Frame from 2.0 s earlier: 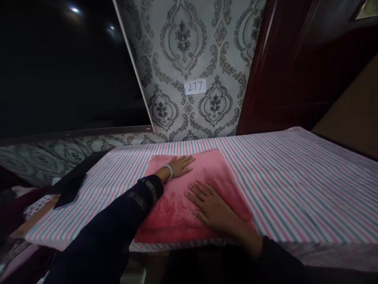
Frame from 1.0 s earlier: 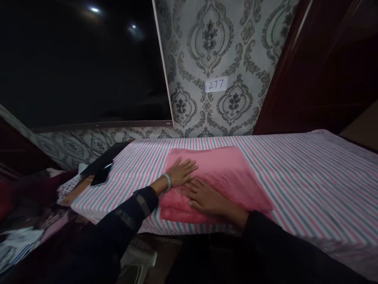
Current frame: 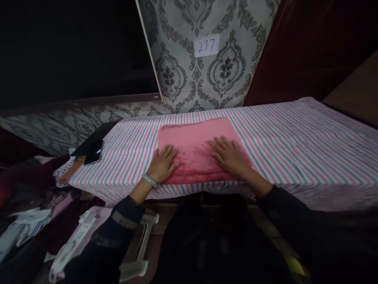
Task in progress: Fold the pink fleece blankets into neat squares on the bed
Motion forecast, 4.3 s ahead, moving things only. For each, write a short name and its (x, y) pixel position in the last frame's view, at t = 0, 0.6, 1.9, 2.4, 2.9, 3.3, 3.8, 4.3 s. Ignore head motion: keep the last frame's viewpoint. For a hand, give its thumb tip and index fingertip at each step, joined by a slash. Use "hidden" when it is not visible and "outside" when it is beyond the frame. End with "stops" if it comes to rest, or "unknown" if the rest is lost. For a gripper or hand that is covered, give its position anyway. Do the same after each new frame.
pink fleece blanket: (198, 146) (198, 146) (201, 126) (203, 141) (203, 147) (202, 145) (205, 143) (205, 146)
left hand: (177, 162)/(176, 149) (177, 180)/(173, 161) (147, 127)/(144, 118) (172, 109)/(166, 112) unknown
right hand: (208, 155)/(206, 144) (230, 178)/(230, 158) (259, 114)/(257, 109) (236, 108)/(237, 112) (227, 117)/(227, 116) (226, 118)/(229, 110) (243, 143)/(237, 138) (247, 149)/(241, 146)

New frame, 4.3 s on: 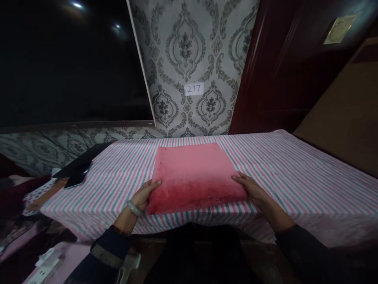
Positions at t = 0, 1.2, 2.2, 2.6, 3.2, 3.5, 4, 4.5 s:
left hand: (165, 181)/(164, 178) (183, 154)/(177, 150) (176, 150)/(174, 146) (190, 154)/(192, 151) (198, 152)/(200, 147) (213, 154)/(217, 151) (214, 156)/(217, 151) (177, 156)/(180, 152)
right hand: (230, 176)/(226, 173) (202, 153)/(202, 149) (200, 150)/(198, 146) (190, 165)/(187, 158) (211, 187)/(202, 177) (209, 176)/(203, 165) (226, 211)/(218, 191) (176, 188)/(169, 176)

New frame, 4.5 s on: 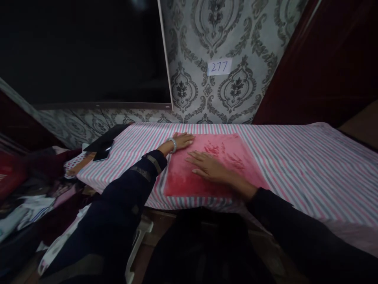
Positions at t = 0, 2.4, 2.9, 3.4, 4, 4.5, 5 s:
pink fleece blanket: (211, 159) (214, 144) (212, 160) (212, 158) (212, 162) stops
left hand: (193, 142)/(195, 138) (173, 157)/(172, 143) (170, 169)/(169, 167) unknown
right hand: (192, 173)/(185, 161) (258, 159)/(259, 156) (255, 179)/(253, 172) (255, 185)/(256, 182) (257, 187)/(257, 185) (257, 188)/(257, 184) (256, 187)/(257, 189)

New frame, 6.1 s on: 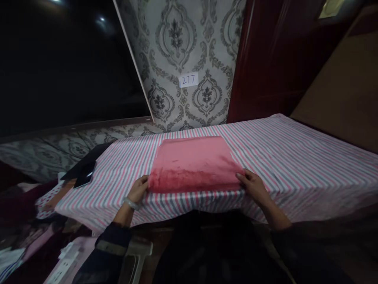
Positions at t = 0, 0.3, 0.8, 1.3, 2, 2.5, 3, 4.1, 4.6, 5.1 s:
left hand: (157, 181)/(156, 181) (161, 176)/(161, 175) (159, 155)/(159, 151) (183, 150)/(178, 145) (183, 150)/(179, 144) (190, 176)/(189, 162) (184, 178)/(182, 165) (204, 194)/(201, 178) (192, 189)/(190, 176) (185, 187)/(180, 174)
right hand: (234, 174)/(236, 178) (234, 161)/(233, 168) (222, 153)/(222, 144) (201, 151)/(204, 143) (204, 150)/(205, 143) (206, 174)/(204, 162) (220, 178)/(218, 166) (197, 149)/(194, 143) (186, 152)/(183, 146) (172, 153)/(170, 147)

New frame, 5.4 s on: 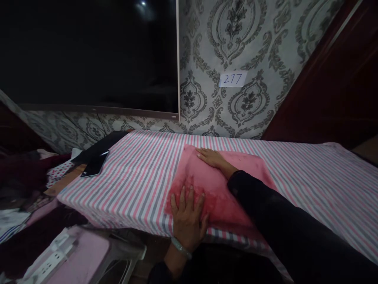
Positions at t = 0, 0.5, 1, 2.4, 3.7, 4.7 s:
left hand: (208, 212)/(204, 194) (209, 212)/(204, 193) (209, 213)/(204, 195) (241, 231)/(242, 208) (278, 246)/(276, 221) (205, 203)/(199, 183)
right hand: (196, 154)/(196, 149) (181, 175)/(179, 161) (183, 153)/(182, 150) (228, 165)/(224, 155) (260, 157)/(255, 153) (261, 227)/(257, 201)

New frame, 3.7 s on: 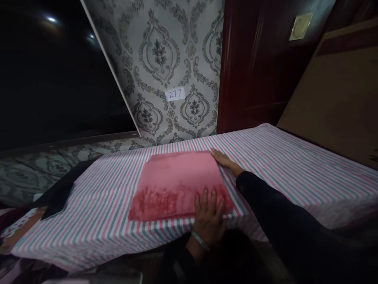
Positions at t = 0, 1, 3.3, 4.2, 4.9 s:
pink fleece blanket: (181, 181) (181, 181) (179, 187) (184, 188) (184, 188)
left hand: (228, 219)/(223, 199) (170, 204)/(164, 189) (124, 140)/(121, 134) (170, 168)/(166, 162) (178, 183)/(179, 171)
right hand: (211, 152)/(210, 149) (213, 208)/(210, 189) (221, 125)/(221, 123) (194, 165)/(194, 158) (188, 190)/(184, 178)

